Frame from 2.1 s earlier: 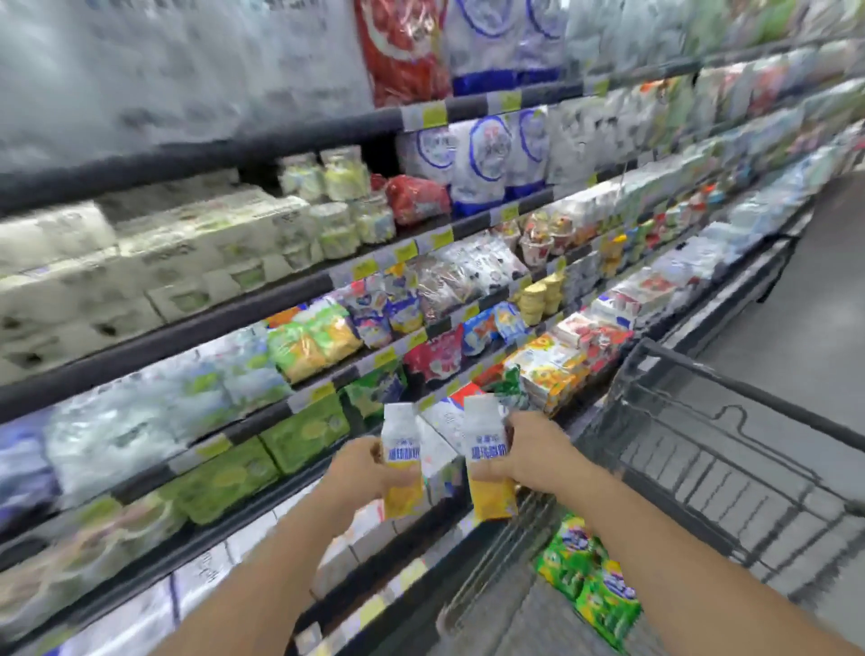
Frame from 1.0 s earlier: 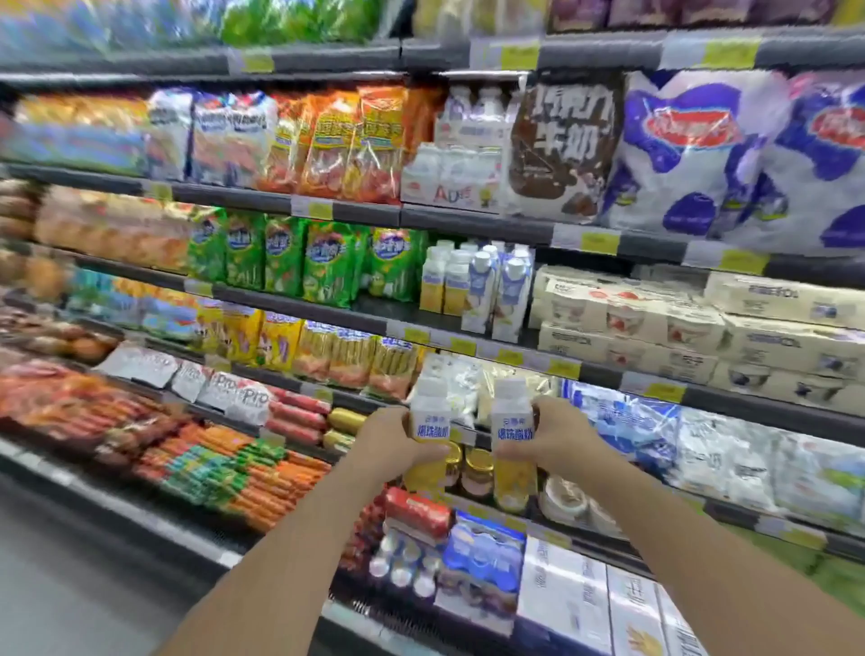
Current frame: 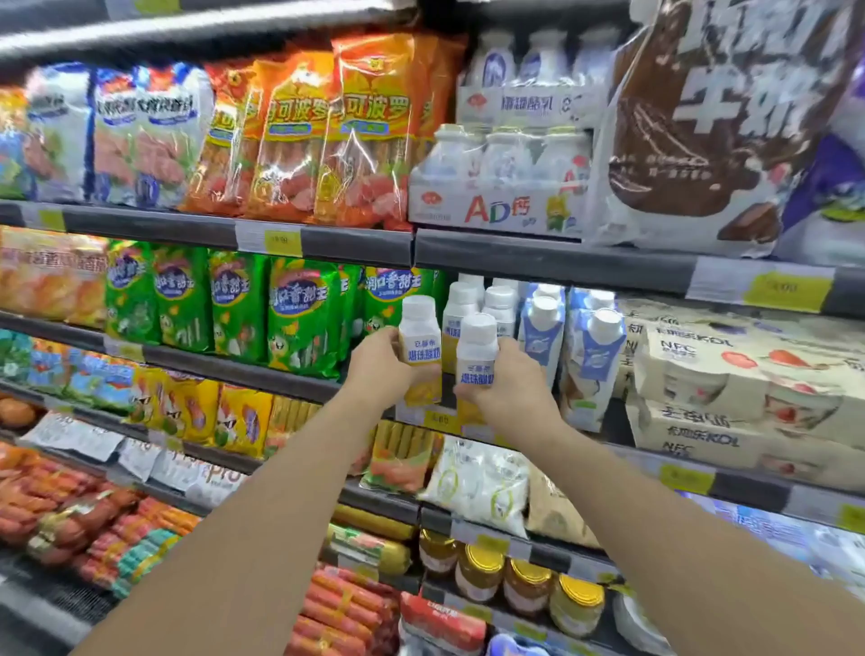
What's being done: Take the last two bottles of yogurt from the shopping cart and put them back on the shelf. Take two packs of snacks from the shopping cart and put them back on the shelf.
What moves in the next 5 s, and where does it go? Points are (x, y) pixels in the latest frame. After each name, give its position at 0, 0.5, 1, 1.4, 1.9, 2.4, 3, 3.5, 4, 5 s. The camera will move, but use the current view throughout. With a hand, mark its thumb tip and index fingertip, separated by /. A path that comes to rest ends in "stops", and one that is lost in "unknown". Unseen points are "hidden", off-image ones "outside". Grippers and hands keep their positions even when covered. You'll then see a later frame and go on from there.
white and yellow yogurt bottle: (420, 352) (438, 347) (445, 347) stops
white and yellow yogurt bottle: (476, 368) (481, 357) (489, 361) stops
left hand: (441, 371)/(419, 350) (452, 369)/(434, 339) (454, 380)/(436, 347) (451, 385)/(437, 357) (450, 384)/(436, 357) (442, 385)/(424, 356) (696, 608)/(694, 560) unknown
right hand: (452, 387)/(479, 359) (452, 363)/(489, 347) (458, 366)/(500, 379) (462, 367)/(498, 390) (464, 362)/(493, 386) (460, 377)/(504, 408) outside unknown

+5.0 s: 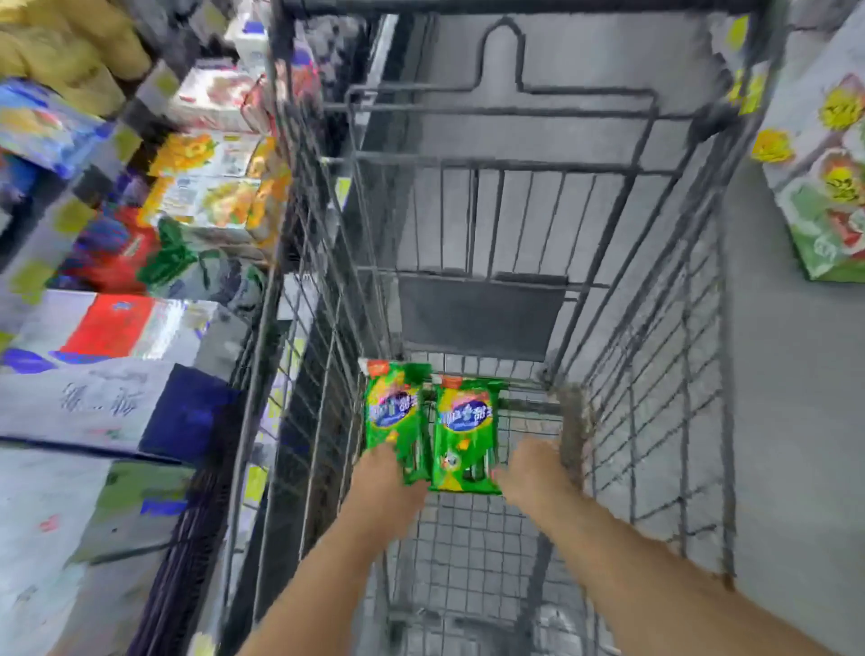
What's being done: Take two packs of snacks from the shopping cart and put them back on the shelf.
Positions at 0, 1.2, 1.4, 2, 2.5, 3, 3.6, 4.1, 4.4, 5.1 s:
green sausage snack pack: (396, 419) (431, 453) (429, 469) hidden hidden hidden hidden hidden hidden hidden
green sausage snack pack: (466, 434) (489, 462) (505, 478) hidden hidden hidden hidden hidden hidden hidden
left hand: (430, 477)/(407, 469) (444, 478)/(427, 473) (444, 496)/(423, 492) unknown
right hand: (491, 469)/(515, 479) (474, 477)/(499, 471) (493, 494)/(527, 486) unknown

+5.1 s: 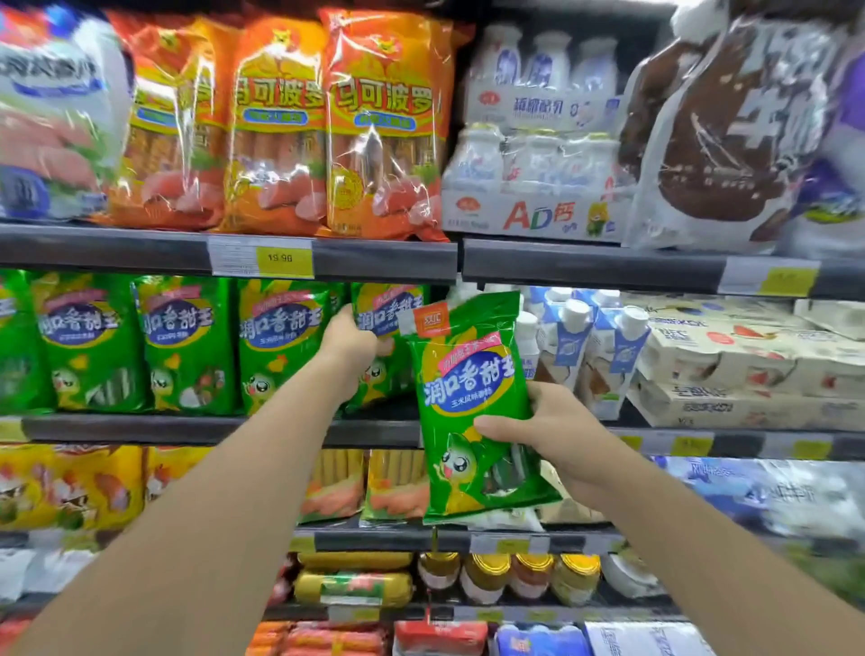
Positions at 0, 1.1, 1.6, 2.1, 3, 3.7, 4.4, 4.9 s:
green sausage snack pack: (474, 404) (458, 410) (383, 350) (380, 348) stops
left hand: (391, 349)/(378, 322) (352, 371)/(369, 360) (330, 365)/(330, 354) (358, 403)/(342, 366) (366, 402)/(344, 361) (481, 396)/(448, 359) (487, 397)/(457, 365) (480, 397)/(458, 367)
right hand: (475, 427)/(475, 404) (458, 433)/(463, 407) (364, 359)/(385, 345) (374, 355)/(416, 336) (389, 394)/(416, 383) (526, 415)/(567, 427) (500, 407)/(541, 417) (501, 403)/(540, 418)

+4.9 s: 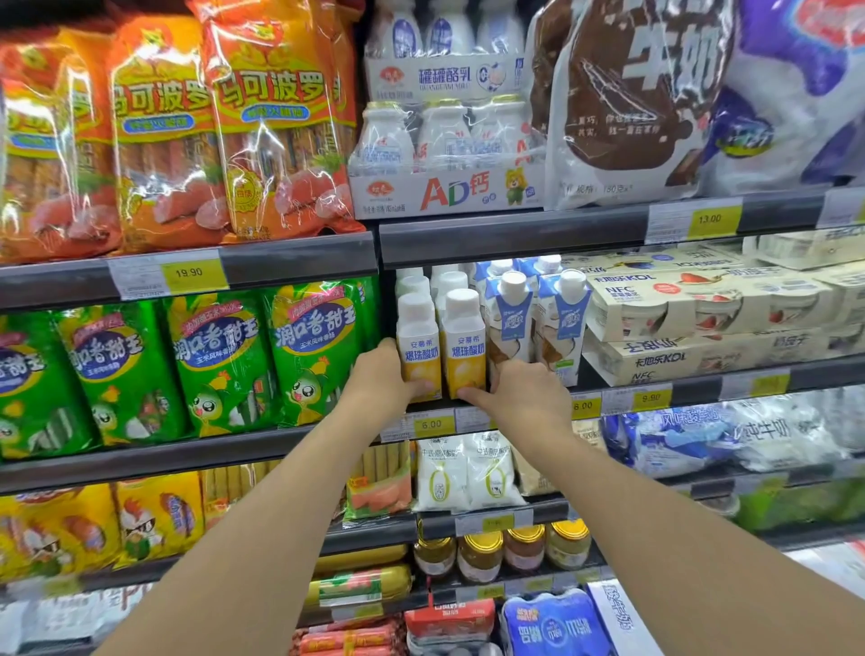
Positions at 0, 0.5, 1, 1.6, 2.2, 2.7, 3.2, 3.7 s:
white and yellow yogurt bottle: (464, 345) (465, 343) (474, 317) stops
left hand: (434, 383)/(410, 356) (435, 389)/(405, 356) (522, 353)/(488, 308) (531, 313)/(497, 298) (535, 309)/(498, 309) (534, 311)/(499, 308) (538, 318)/(495, 283) (462, 397)/(437, 390)
right hand: (456, 386)/(498, 395) (465, 391)/(503, 401) (553, 385)/(584, 382) (549, 377)/(585, 397) (546, 371)/(579, 394) (545, 370)/(578, 391) (546, 370)/(578, 394) (551, 377)/(580, 378)

